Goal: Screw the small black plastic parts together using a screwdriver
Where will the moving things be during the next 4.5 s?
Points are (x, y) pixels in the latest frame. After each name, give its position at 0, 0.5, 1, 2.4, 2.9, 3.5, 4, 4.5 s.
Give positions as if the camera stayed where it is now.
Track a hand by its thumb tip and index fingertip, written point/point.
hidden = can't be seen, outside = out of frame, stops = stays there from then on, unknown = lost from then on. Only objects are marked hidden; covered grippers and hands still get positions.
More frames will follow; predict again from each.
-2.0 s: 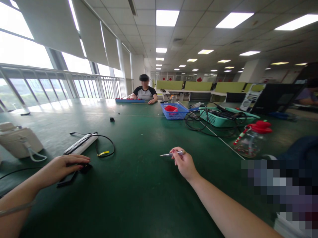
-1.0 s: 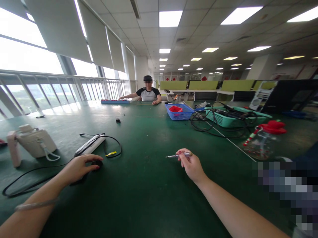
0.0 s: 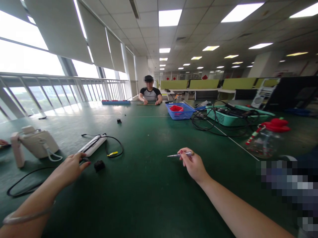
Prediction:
silver screwdriver: (181, 155) (181, 155) (181, 155) (181, 155) (184, 153) (170, 172) (173, 174) (170, 176)
black plastic housing: (99, 166) (100, 163) (101, 163) (152, 164) (164, 158) stops
left hand: (89, 161)/(86, 156) (105, 165)/(106, 156) (105, 165)/(106, 156) (152, 166)/(156, 159) (166, 161)/(167, 155) stops
right hand: (180, 151)/(178, 156) (180, 151)/(178, 157) (181, 152)/(178, 157) (181, 152)/(178, 156) (183, 151)/(180, 153) (168, 173)/(166, 171) (170, 173)/(167, 174) (168, 177)/(165, 175)

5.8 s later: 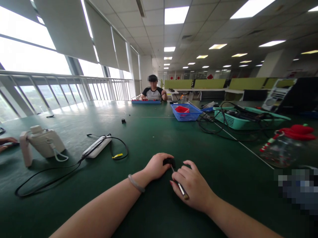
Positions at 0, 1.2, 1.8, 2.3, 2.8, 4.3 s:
silver screwdriver: (180, 183) (182, 182) (183, 182) (183, 180) (186, 171) (188, 173)
small black insert with metal contacts: hidden hidden hidden hidden (172, 157) (166, 147)
right hand: (173, 181)/(174, 182) (175, 180)/(175, 184) (176, 177)/(176, 182) (177, 176)/(176, 180) (181, 167)/(180, 173) (183, 168)/(182, 174)

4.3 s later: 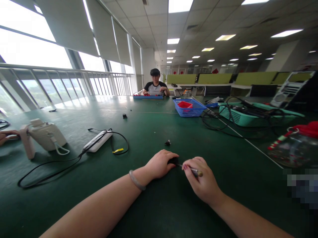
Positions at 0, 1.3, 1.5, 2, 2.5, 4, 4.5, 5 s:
silver screwdriver: (190, 170) (188, 167) (188, 167) (192, 162) (196, 159) (177, 139) (187, 151) (190, 160)
black plastic housing: (173, 161) (174, 162) (173, 162) (173, 162) (172, 160) (166, 155) (169, 159) (169, 159)
small black insert with metal contacts: (168, 143) (168, 143) (168, 143) (168, 143) (171, 149) (168, 143) (171, 154) (171, 157)
left hand: (175, 166)/(179, 156) (176, 169)/(180, 155) (176, 168)/(180, 155) (175, 167)/(180, 155) (168, 153)/(175, 145) (167, 156)/(168, 153) (176, 162)/(174, 148) (174, 160)/(174, 155)
right hand: (185, 165)/(184, 171) (182, 164)/(182, 170) (182, 164)/(182, 170) (187, 159)/(186, 164) (191, 158)/(188, 158) (183, 135)/(181, 137) (197, 146)/(194, 148) (200, 150)/(197, 153)

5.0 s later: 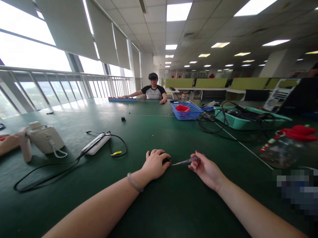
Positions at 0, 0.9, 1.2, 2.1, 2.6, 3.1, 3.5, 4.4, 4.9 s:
black plastic housing: (166, 161) (165, 160) (166, 161) (167, 167) (125, 168) (104, 164) stops
small black insert with metal contacts: (168, 159) (166, 157) (167, 158) (168, 164) (126, 166) (107, 153) hidden hidden hidden
left hand: (171, 162)/(171, 157) (170, 160)/(168, 159) (170, 160)/(170, 158) (174, 170)/(172, 166) (132, 173)/(132, 170) (106, 158)/(107, 153) (106, 161)/(106, 156) (108, 162)/(108, 157) (101, 159)/(103, 156)

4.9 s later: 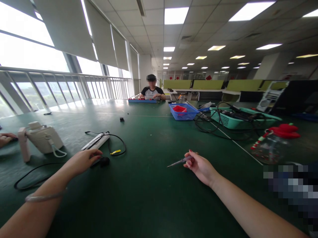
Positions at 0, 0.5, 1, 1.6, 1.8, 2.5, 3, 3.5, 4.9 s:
silver screwdriver: (181, 161) (181, 161) (180, 162) (180, 162) (180, 161) (180, 162) (180, 152) (182, 181) (175, 187)
black plastic housing: (104, 161) (104, 161) (106, 160) (106, 161) (106, 160) (105, 160) (164, 177) (168, 162) (167, 162)
small black insert with metal contacts: hidden (96, 157) (107, 156) hidden hidden hidden hidden hidden hidden
left hand: (101, 158)/(102, 155) (99, 160)/(101, 152) (107, 160)/(111, 151) (109, 162)/(113, 154) (109, 161)/(113, 155) (106, 162)/(110, 155) (160, 177)/(169, 173) (168, 165)/(171, 157) (168, 164)/(172, 157)
right hand: (189, 151)/(187, 155) (189, 151)/(187, 156) (189, 151)/(186, 156) (189, 151)/(186, 156) (189, 151)/(186, 156) (189, 151)/(186, 156) (189, 152)/(185, 152) (179, 182)/(179, 183) (172, 191)/(173, 194)

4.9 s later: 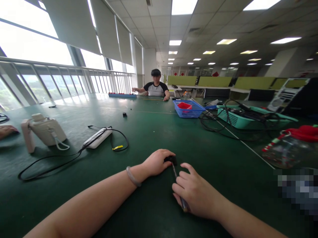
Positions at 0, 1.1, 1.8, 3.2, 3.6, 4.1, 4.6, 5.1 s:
silver screwdriver: (179, 188) (181, 184) (186, 177) (199, 166) (191, 174) (193, 169) (193, 166) (193, 164)
right hand: (176, 192)/(177, 194) (179, 184)/(176, 186) (182, 176)/(180, 178) (195, 162)/(193, 166) (187, 173)/(185, 176) (189, 166)/(188, 171) (189, 160)/(190, 170) (189, 160)/(188, 168)

